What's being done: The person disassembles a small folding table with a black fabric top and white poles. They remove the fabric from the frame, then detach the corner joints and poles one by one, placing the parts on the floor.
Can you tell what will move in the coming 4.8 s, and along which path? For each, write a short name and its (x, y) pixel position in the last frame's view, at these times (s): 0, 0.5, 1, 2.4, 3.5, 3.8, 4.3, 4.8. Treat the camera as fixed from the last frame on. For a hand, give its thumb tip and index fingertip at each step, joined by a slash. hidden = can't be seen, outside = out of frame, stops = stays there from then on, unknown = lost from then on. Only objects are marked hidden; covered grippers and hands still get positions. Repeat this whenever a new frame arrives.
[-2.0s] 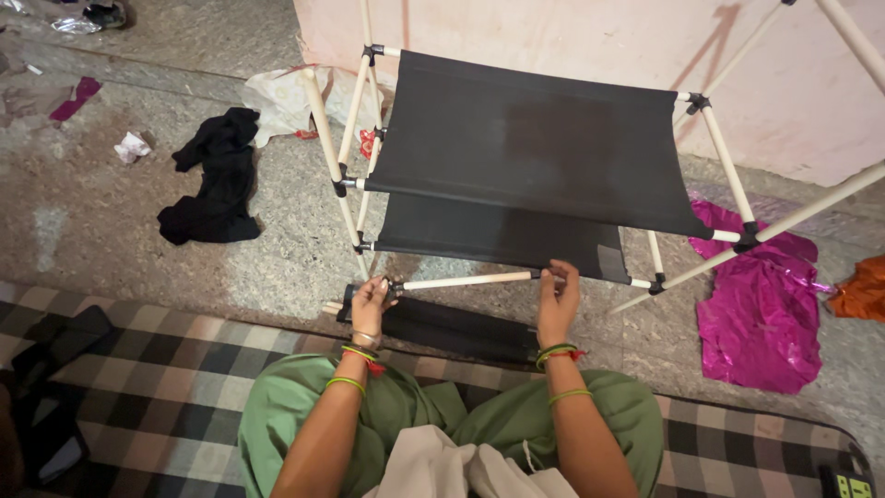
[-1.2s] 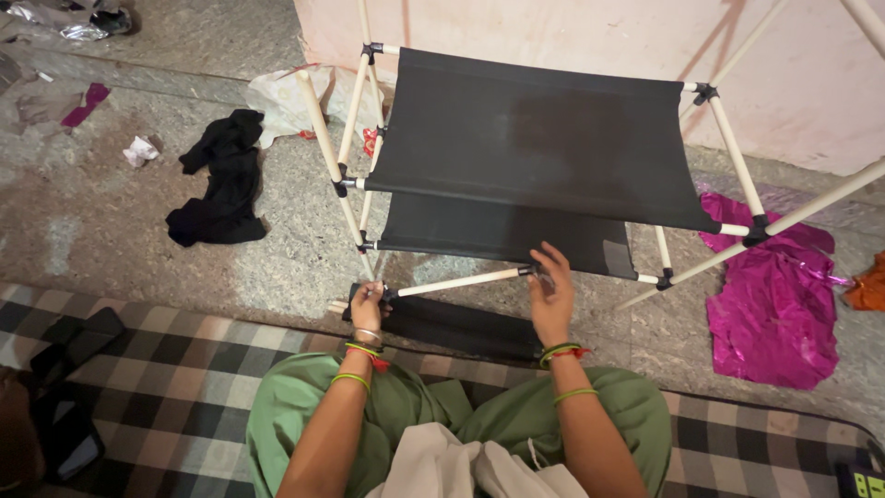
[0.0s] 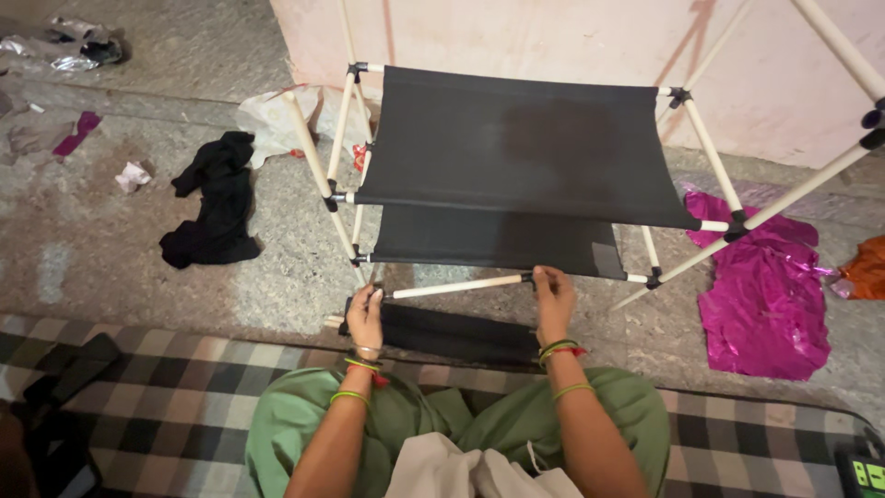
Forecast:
short white pole: (458, 286) (451, 300) (449, 299) (444, 297) (440, 299) (443, 294) (450, 293) (456, 295)
black plastic corner joint: (531, 278) (524, 295) (522, 294) (515, 290) (507, 289) (513, 286) (523, 286) (527, 285)
right hand: (539, 270)/(538, 271) (533, 271)/(529, 279) (529, 274)/(531, 276) (521, 293)/(526, 287) (511, 292)/(517, 285) (519, 286)/(522, 287) (531, 283)/(539, 282) (530, 285)/(546, 271)

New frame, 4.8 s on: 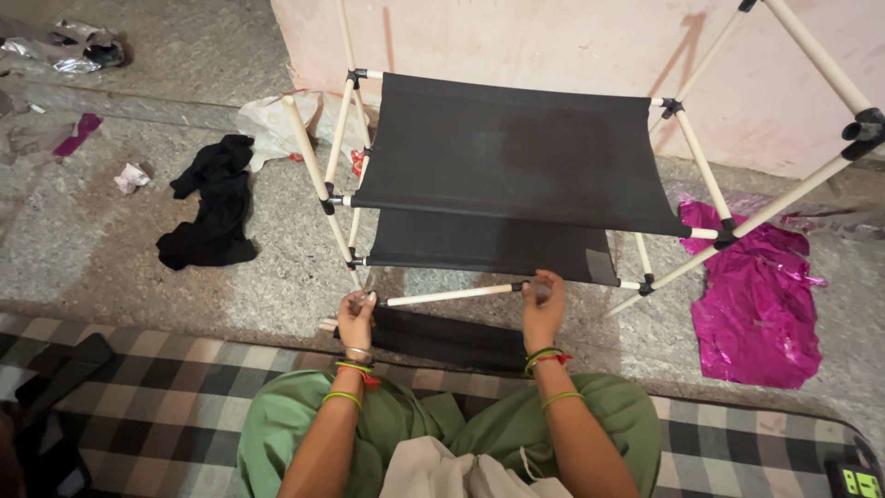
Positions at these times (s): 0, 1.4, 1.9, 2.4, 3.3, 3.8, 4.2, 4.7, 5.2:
black plastic corner joint: (378, 300) (397, 321) (388, 307) (379, 301) (372, 310) (380, 290) stops
black plastic corner joint: (520, 286) (525, 263) (525, 281) (522, 294) (512, 294) (529, 292) (530, 287) (526, 286) (523, 291)
left hand: (372, 294)/(363, 291) (395, 299)/(399, 323) (395, 304)/(388, 289) (377, 296)/(374, 288) (368, 293)/(362, 290) (375, 293)/(379, 286) (370, 297)/(374, 283) (371, 295)/(383, 290) (370, 292)/(382, 298)
right hand: (523, 286)/(539, 273) (497, 298)/(501, 286) (532, 283)/(533, 276) (524, 286)/(521, 279) (503, 291)/(505, 284) (519, 287)/(526, 279) (524, 286)/(529, 279) (525, 275)/(523, 290) (522, 281)/(521, 295)

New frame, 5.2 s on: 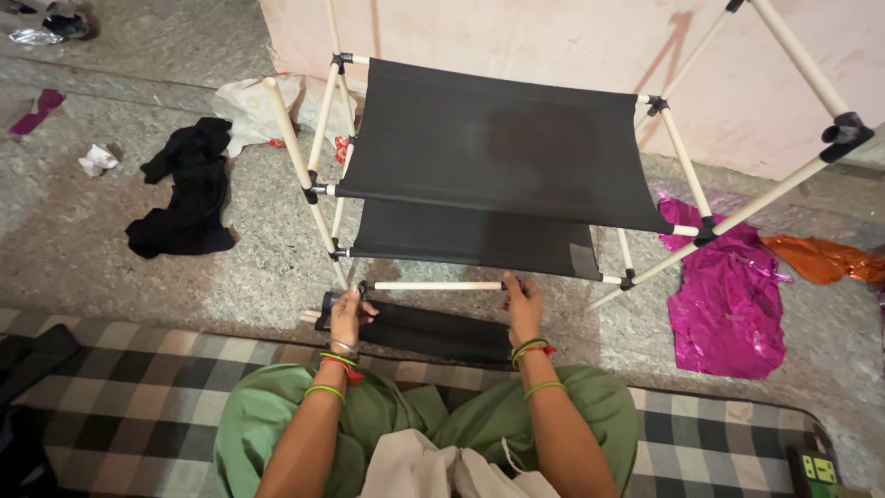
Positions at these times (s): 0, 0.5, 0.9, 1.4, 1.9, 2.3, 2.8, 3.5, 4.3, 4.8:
black plastic corner joint: (509, 285) (506, 281) (491, 280) (505, 277) (513, 283) (514, 280) (504, 278) (511, 284) stops
right hand: (508, 274)/(507, 289) (501, 276)/(503, 279) (484, 282)/(493, 271) (503, 274)/(504, 265) (510, 271)/(509, 268) (509, 270)/(510, 268) (503, 280)/(510, 272) (511, 291)/(515, 278) (522, 282)/(520, 271) (518, 291)/(516, 275)

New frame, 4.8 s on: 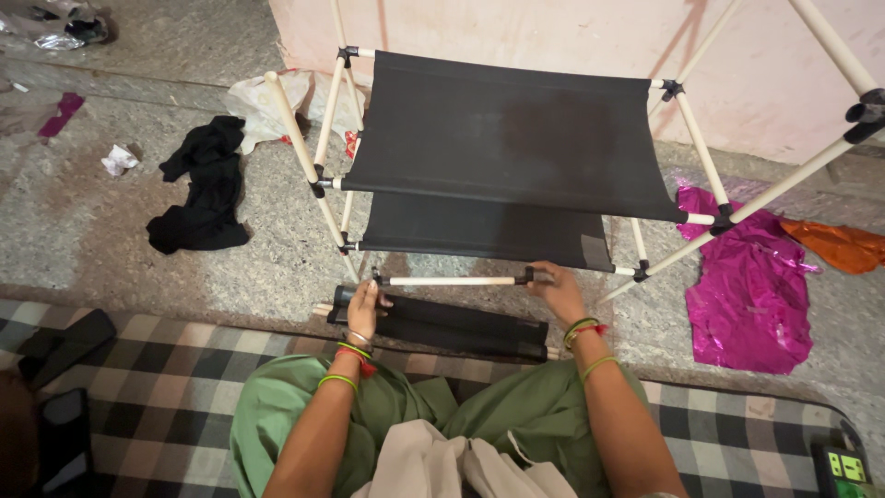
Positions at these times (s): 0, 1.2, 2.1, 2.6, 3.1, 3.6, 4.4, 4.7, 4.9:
short white pole: (452, 281) (452, 283) (449, 278) (439, 307) (441, 296) (449, 304) (460, 314) (470, 321) (470, 317)
black plastic corner joint: (379, 279) (381, 285) (378, 278) (377, 290) (371, 290) (384, 286) (395, 288) (407, 292) (409, 291)
black plastic corner joint: (526, 277) (526, 277) (519, 277) (525, 273) (524, 284) (491, 325) (461, 326) stops
left hand: (373, 280)/(382, 279) (373, 277)/(387, 287) (373, 277)/(381, 276) (369, 277)/(378, 287) (358, 280)/(379, 288) (370, 283)/(384, 285) (382, 286)/(393, 285) (401, 294)/(404, 283) (402, 297)/(405, 285)
right hand: (530, 286)/(528, 270) (536, 263)/(530, 281) (527, 281)/(525, 280) (528, 295)/(528, 268) (518, 289)/(515, 285) (489, 312)/(488, 330) (485, 322)/(476, 331) (487, 331)/(480, 342) (489, 321)/(489, 340)

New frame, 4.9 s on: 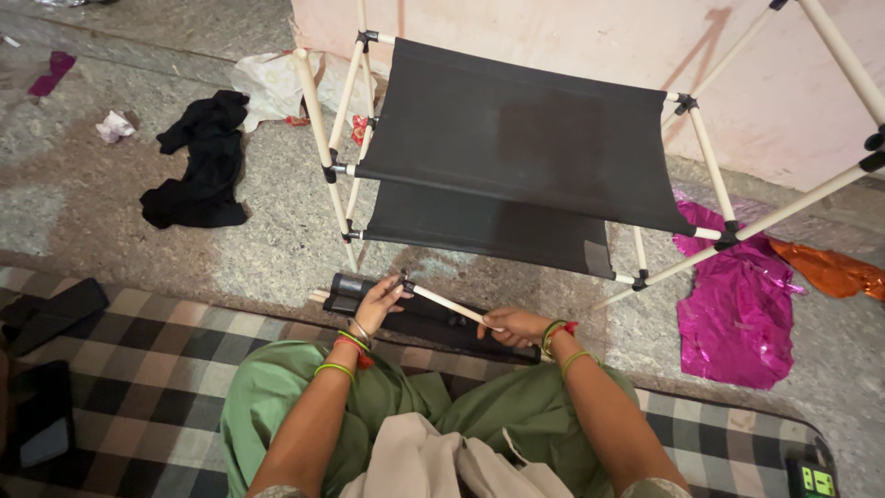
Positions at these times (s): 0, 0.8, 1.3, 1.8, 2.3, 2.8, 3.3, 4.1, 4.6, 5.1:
short white pole: (467, 313) (457, 305) (464, 293) (463, 308) (462, 308) (464, 304) (466, 295) (468, 301) stops
black plastic corner joint: (407, 282) (395, 296) (399, 275) (400, 290) (397, 298) (397, 297) (398, 298) (404, 296) stops
left hand: (400, 287)/(403, 276) (389, 279)/(393, 297) (396, 282)/(389, 274) (396, 284)/(395, 276) (398, 287)/(400, 281) (396, 285)/(399, 296) (395, 280)/(403, 301) stops
right hand: (486, 318)/(485, 337) (475, 316)/(477, 308) (481, 304)/(481, 298) (478, 313)/(482, 324) (476, 313)/(478, 312) (477, 312)/(479, 304) (480, 301)/(486, 292) (477, 308)/(482, 304) (485, 306)/(489, 296) (479, 305)/(482, 305)

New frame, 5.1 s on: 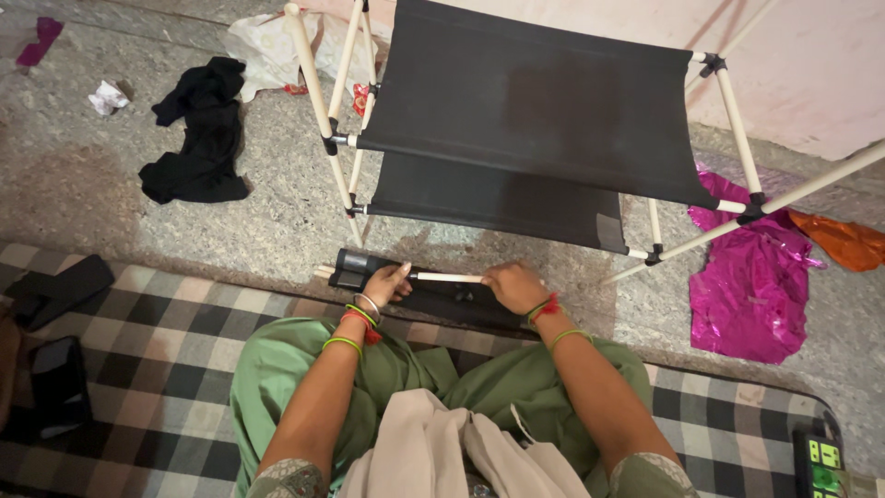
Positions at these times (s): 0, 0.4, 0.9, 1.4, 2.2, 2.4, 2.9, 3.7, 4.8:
short white pole: (472, 278) (476, 278) (475, 279) (475, 283) (487, 283) (488, 288) (500, 300) (496, 292) (456, 311)
black plastic corner joint: (411, 275) (412, 275) (412, 270) (410, 272) (426, 282) (433, 271) stops
folded black fabric shelf with poles: (438, 293) (438, 293) (438, 293) (438, 293) (438, 293) (438, 293) (441, 288) (444, 270) (445, 271)
left hand: (408, 263)/(409, 280) (409, 264)/(411, 279) (408, 264)/(410, 274) (404, 262)/(407, 275) (416, 280)/(419, 280) (414, 279)/(414, 286) (417, 281)/(409, 288) stops
right hand: (484, 279)/(486, 279) (487, 285)/(490, 278) (483, 285)/(487, 272) (487, 291)/(491, 281) (495, 291)/(501, 283) (496, 297)/(499, 290) (511, 294)/(505, 289) (508, 291)/(502, 288) (486, 321)/(480, 303)

